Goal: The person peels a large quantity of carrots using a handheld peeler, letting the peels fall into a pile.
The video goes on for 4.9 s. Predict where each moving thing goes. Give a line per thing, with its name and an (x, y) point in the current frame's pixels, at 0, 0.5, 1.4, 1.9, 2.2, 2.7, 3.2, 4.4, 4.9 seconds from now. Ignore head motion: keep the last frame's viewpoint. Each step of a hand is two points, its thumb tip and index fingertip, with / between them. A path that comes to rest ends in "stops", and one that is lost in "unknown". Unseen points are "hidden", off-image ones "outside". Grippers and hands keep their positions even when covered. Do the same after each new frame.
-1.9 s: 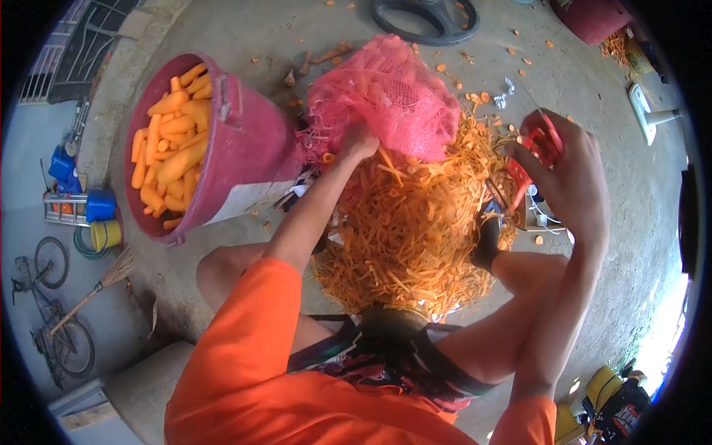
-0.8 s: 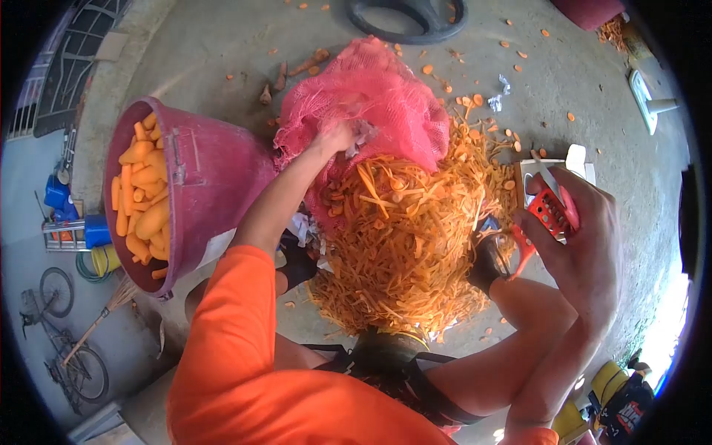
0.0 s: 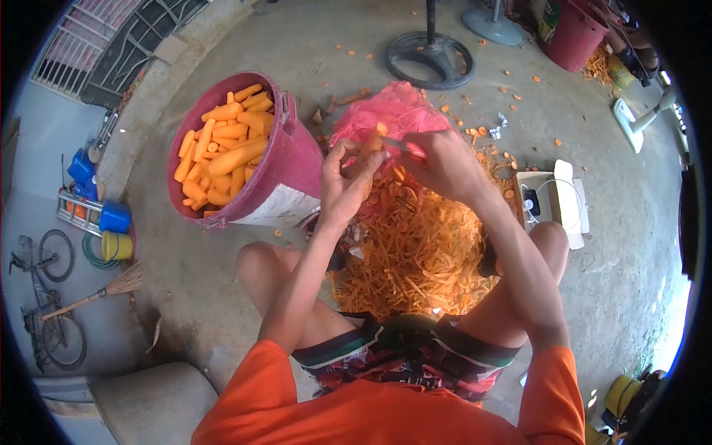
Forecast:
red vegetable peeler: (412, 172) (407, 157) (411, 151) (425, 127) (425, 127) (423, 129) (393, 168) (433, 113) (375, 185)
red-handled knife: (406, 147) (447, 135) (442, 138) (462, 107) (465, 103) (456, 120) (438, 138) (470, 93) (420, 164)
tapered carrot: (372, 154) (364, 169) (386, 188) (381, 181) (381, 181) (379, 189) (375, 191) (376, 187) (372, 196)
left hand: (379, 155)/(369, 152) (354, 143)/(363, 132) (380, 157)/(394, 151) (375, 146)/(391, 141) (373, 149)/(391, 145) (376, 151)/(390, 144) (378, 147)/(390, 143) (372, 155)/(389, 148) (365, 146)/(384, 142)
right hand: (408, 158)/(411, 151) (399, 147)/(406, 138) (398, 147)/(405, 138) (407, 126)/(409, 118) (415, 118)/(417, 109) (401, 141)/(405, 134) (386, 153)/(386, 143) (420, 103)/(426, 98) (371, 177)/(378, 163)

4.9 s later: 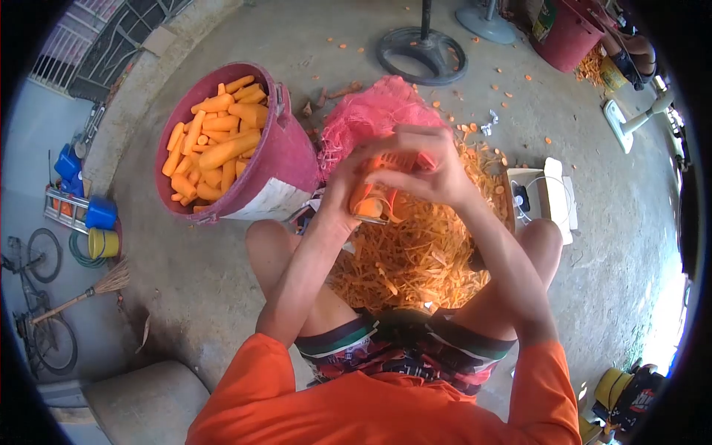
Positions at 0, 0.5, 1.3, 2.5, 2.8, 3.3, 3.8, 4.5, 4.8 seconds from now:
red vegetable peeler: (380, 180) (429, 114) (385, 176) (435, 110) (424, 116) (449, 105) (407, 151) (440, 144) (463, 148)
red-handled knife: (426, 160) (469, 94) (432, 152) (479, 94) (463, 97) (493, 86) (409, 133) (442, 116) (474, 118)
tapered carrot: (372, 191) (374, 180) (375, 185) (378, 175) (375, 174) (377, 171) (352, 128) (337, 162) (179, 165)
left hand: (366, 140)/(385, 136) (366, 144)/(387, 144) (372, 140)/(386, 134) (372, 146)/(390, 135) (370, 143)/(385, 134) (361, 153)/(383, 153) (357, 139)/(339, 119) (332, 182)/(337, 154) (290, 145)/(314, 134)
right hand: (376, 173)/(383, 158) (412, 111)/(416, 107) (384, 163)/(387, 149) (423, 99)/(429, 94) (406, 123)/(411, 113) (444, 87)/(452, 84) (400, 152)/(406, 138) (434, 132)/(446, 127) (455, 133)/(472, 126)

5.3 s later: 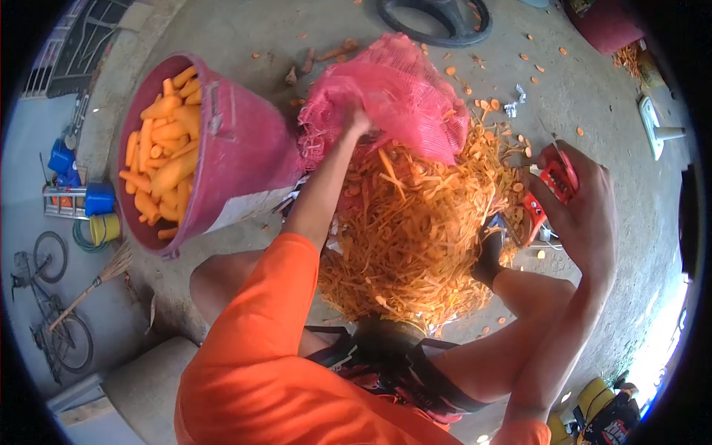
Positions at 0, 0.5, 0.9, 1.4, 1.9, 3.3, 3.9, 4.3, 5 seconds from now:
red vegetable peeler: (542, 198) (540, 177) (529, 208) (426, 265) (374, 258) (313, 314) (325, 316) (375, 220) (395, 236)
red-handled knife: (565, 165) (558, 147) (534, 159) (407, 216) (351, 219) (366, 306) (402, 295) (483, 179) (506, 208)
long thick carrot: hidden hidden (358, 151) (319, 209) (305, 233) (327, 262) (328, 270) (320, 276) (320, 273)
pink mesh sack: (387, 98) (385, 96) (381, 109) (267, 296) stops
left hand: (371, 102)/(360, 90) (348, 118)/(345, 116) (356, 146)/(340, 133) (335, 231)/(337, 194) (326, 257)/(312, 220) (305, 207)/(343, 197) (313, 226)/(346, 215) (307, 232)/(329, 211) (296, 226)/(333, 220)
right hand: (534, 177)/(555, 171) (539, 165)/(544, 129) (525, 196)/(539, 170) (408, 251)/(427, 230) (351, 233)/(354, 208) (307, 311)/(302, 299) (309, 293)/(320, 282) (349, 202)/(371, 184) (361, 219)/(375, 190)

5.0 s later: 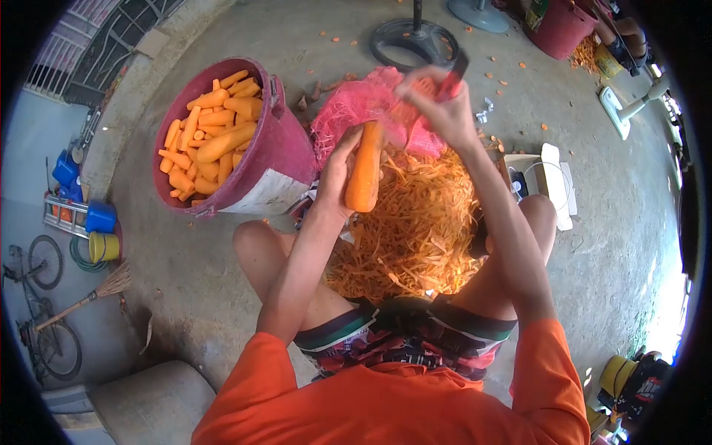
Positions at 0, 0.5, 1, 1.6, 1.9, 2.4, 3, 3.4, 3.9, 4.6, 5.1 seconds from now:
red vegetable peeler: (414, 102) (410, 100) (381, 137) (372, 162) (371, 161) (411, 97) (366, 161) (406, 101) (378, 143) (365, 166) (410, 96)
red-handled knife: (454, 76) (451, 75) (416, 110) (410, 134) (411, 135) (443, 75) (412, 124) (440, 82) (423, 107) (402, 138) (447, 69)
right hand: (400, 88)/(402, 85) (395, 88)/(400, 80) (373, 121)/(376, 114) (364, 156)/(366, 143) (373, 129)/(372, 124) (388, 105)/(393, 95) (371, 128)/(371, 123) (385, 104)/(389, 100) (368, 140)/(368, 131) (356, 163)/(355, 147) (398, 89)/(403, 79)

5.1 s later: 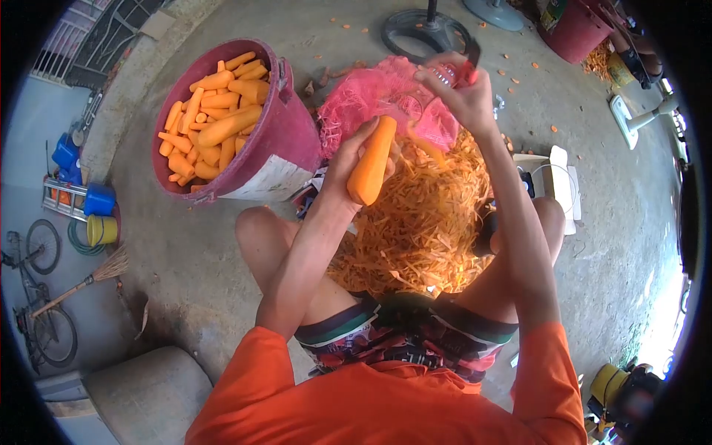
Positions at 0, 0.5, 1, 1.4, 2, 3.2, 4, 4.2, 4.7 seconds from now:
red vegetable peeler: (431, 87) (376, 160) (451, 89) (415, 125) (410, 145) (448, 137) (495, 150) (491, 136) (487, 141)
red-handled knife: (472, 62) (421, 136) (480, 66) (402, 103) (392, 119) (450, 121) (486, 129) (482, 121) (468, 116)
long thick carrot: (373, 161) (367, 169) (378, 139) (372, 124) (369, 120) hidden (231, 130) stops
pink mesh sack: (382, 101) (382, 101) (382, 101) (382, 101) (382, 101) (382, 101) (401, 92) (401, 96) (409, 91)
left hand: (364, 122)/(381, 124) (372, 108)/(391, 106) (372, 119)/(374, 115) (381, 118)/(373, 102) (388, 127)/(377, 116) (222, 124)/(260, 93) (386, 92)/(381, 83) (388, 93)/(383, 86) (389, 122)/(386, 123)
right hand: (418, 79)/(424, 69) (384, 125)/(384, 112) (446, 75)/(460, 74) (402, 118)/(412, 107) (400, 128)/(406, 115) (448, 130)/(451, 111) (496, 141)/(499, 138) (494, 128)/(499, 126) (494, 129)/(491, 123)

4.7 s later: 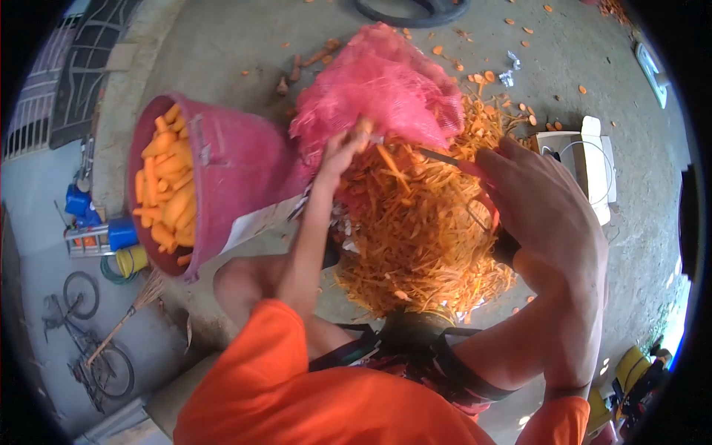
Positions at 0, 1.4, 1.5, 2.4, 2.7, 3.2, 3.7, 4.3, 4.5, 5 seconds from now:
red vegetable peeler: (487, 209) (430, 194) (421, 200) (319, 294) (311, 297) (362, 219) (349, 230) (332, 241) (320, 295) (347, 209)
red-handled knife: (458, 164) (421, 160) (431, 156) (358, 271) (357, 275) (435, 170) (408, 203) (398, 218) (362, 272) (403, 165)
short thick carrot: (358, 136) (298, 308) (283, 292) (309, 263) (305, 268) (313, 260) (317, 266) (307, 274) (304, 264) (310, 258)
pink mesh sack: (380, 92) (293, 222) stops
left hand: (365, 134)/(364, 131) (298, 318)/(291, 276) (253, 283)/(270, 248) (293, 231)/(317, 230) (290, 238)/(317, 239) (292, 226)/(318, 228) (284, 231)/(306, 225) (282, 241)/(305, 236) (282, 230)/(302, 226) (291, 229)/(313, 226)
right hand: (502, 186)/(497, 172) (418, 169)/(429, 159) (415, 186)/(422, 172) (336, 287)/(318, 270) (329, 293)/(311, 272) (362, 228)/(359, 200) (357, 237)/(346, 213) (342, 247)/(334, 225) (329, 271)/(317, 251) (357, 204)/(349, 183)

